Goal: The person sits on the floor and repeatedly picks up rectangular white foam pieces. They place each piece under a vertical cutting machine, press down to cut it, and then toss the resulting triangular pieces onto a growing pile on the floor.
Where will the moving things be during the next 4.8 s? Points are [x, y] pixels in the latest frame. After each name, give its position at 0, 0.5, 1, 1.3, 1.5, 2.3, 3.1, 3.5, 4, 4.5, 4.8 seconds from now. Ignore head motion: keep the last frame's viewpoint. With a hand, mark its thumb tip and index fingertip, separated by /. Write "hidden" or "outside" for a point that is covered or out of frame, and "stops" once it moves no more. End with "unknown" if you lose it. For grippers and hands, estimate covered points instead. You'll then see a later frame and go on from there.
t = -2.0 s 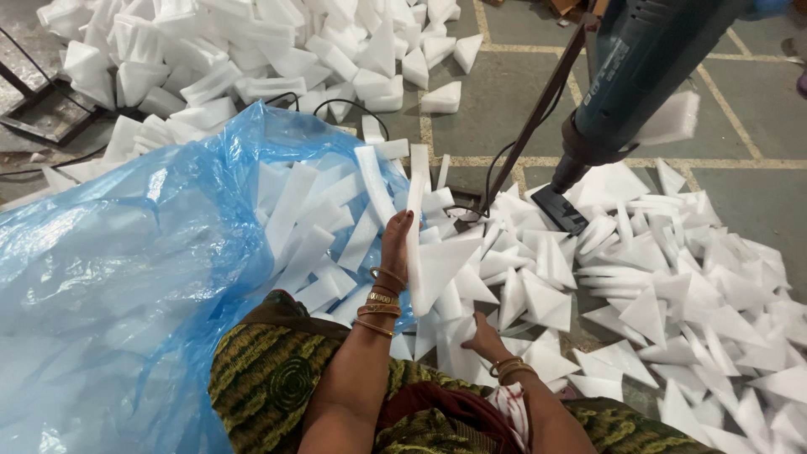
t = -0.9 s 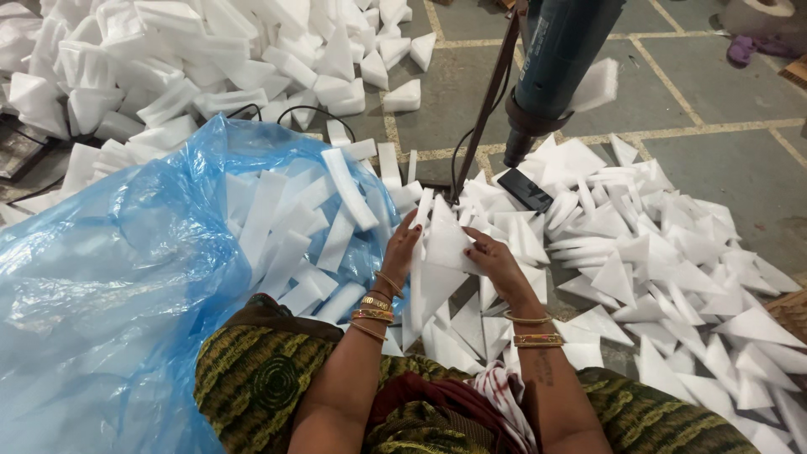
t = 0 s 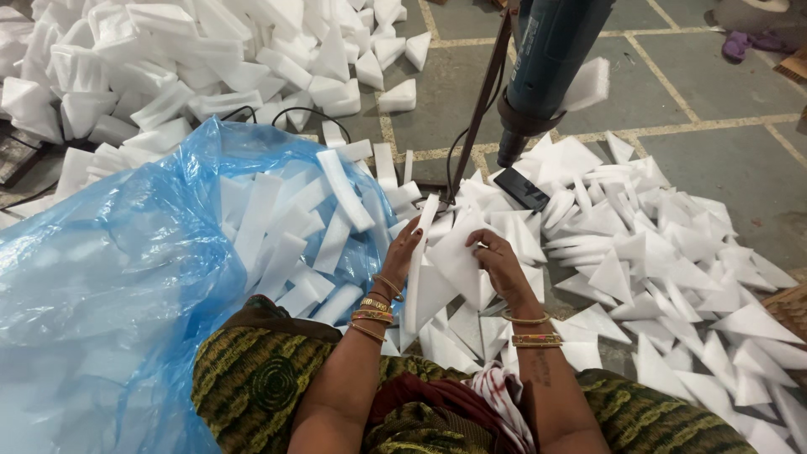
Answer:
white foam strip with attached triangle: [420, 271] [428, 277] [451, 270] [491, 226] [490, 236] [443, 286] [438, 300] [457, 241] [453, 274] [456, 282] [462, 262]
white foam triangle: [458, 257] [457, 254] [472, 243] [512, 197] [512, 208] [471, 258] [467, 268] [480, 222] [463, 261] [464, 270] [470, 250]
left hand: [420, 233]/[422, 218] [432, 238]/[437, 223] [447, 230]/[455, 218] [482, 175]/[496, 171] [484, 187]/[491, 175] [440, 252]/[445, 225] [448, 271]/[466, 255] [414, 235]/[431, 237] [452, 270]/[447, 232] [456, 273]/[454, 239] [462, 253]/[463, 220]
right hand: [472, 255]/[468, 243] [465, 250]/[465, 229] [482, 239]/[483, 226] [522, 186]/[520, 172] [522, 196]/[518, 177] [476, 253]/[470, 222] [499, 245]/[479, 227] [523, 227]/[514, 220] [490, 238]/[484, 229] [479, 242]/[469, 238] [496, 223]/[476, 223]

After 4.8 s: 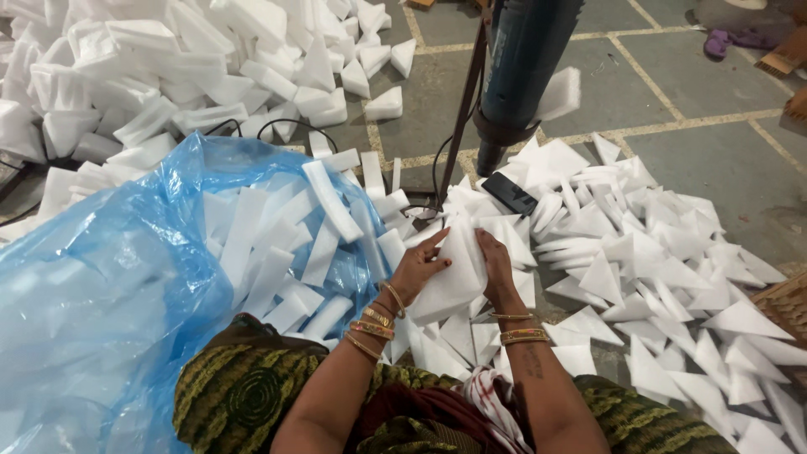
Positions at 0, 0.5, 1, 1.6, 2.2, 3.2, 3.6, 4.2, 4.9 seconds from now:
white foam strip with attached triangle: [450, 271] [448, 198] [438, 271] [431, 289] [436, 297] [416, 258] [437, 275] [443, 277] [453, 211]
white foam triangle: [458, 259] [457, 187] [445, 258] [439, 277] [444, 285] [423, 250] [445, 264] [451, 265] [461, 202]
left hand: [450, 263]/[449, 229] [450, 177]/[453, 147] [442, 260]/[442, 229] [436, 281]/[439, 246] [446, 295]/[454, 262] [405, 249]/[395, 219] [436, 277]/[432, 236] [442, 281]/[443, 241] [454, 210]/[455, 170]
right hand: [483, 231]/[464, 231] [483, 167]/[482, 151] [467, 238]/[456, 219] [460, 247]/[448, 228] [471, 241]/[452, 227] [458, 265]/[459, 223] [470, 250]/[460, 235] [483, 246]/[470, 227] [530, 178]/[482, 164]

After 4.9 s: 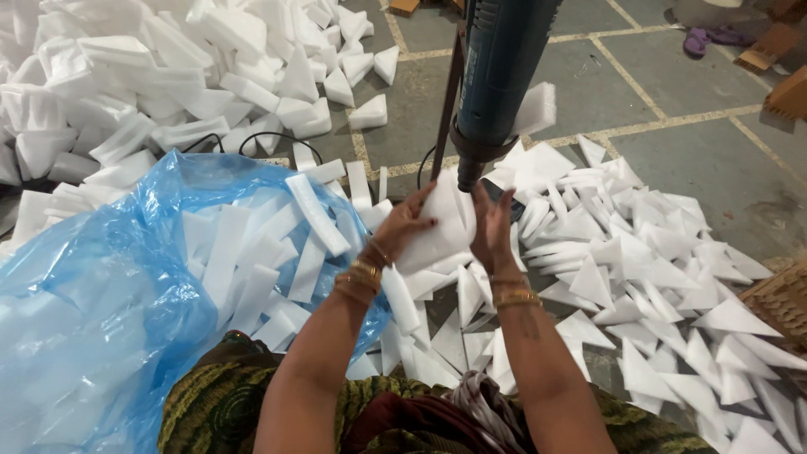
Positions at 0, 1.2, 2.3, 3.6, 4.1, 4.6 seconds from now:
white foam strip with attached triangle: [436, 224] [406, 301] hidden hidden hidden hidden
white foam triangle: [444, 214] [412, 289] hidden hidden hidden hidden
white foam strip: [397, 295] [397, 295] [397, 295] [349, 294] [360, 311] [365, 318]
left hand: [437, 223]/[436, 182] [413, 288]/[410, 254] [347, 260]/[346, 263] [361, 252]/[367, 252] [380, 253]/[382, 251] [384, 253]/[390, 248]
right hand: [511, 189]/[463, 175] [441, 277]/[424, 250] [413, 315]/[427, 312] [431, 370]/[426, 348] [451, 342]/[454, 326] [458, 262]/[461, 254]

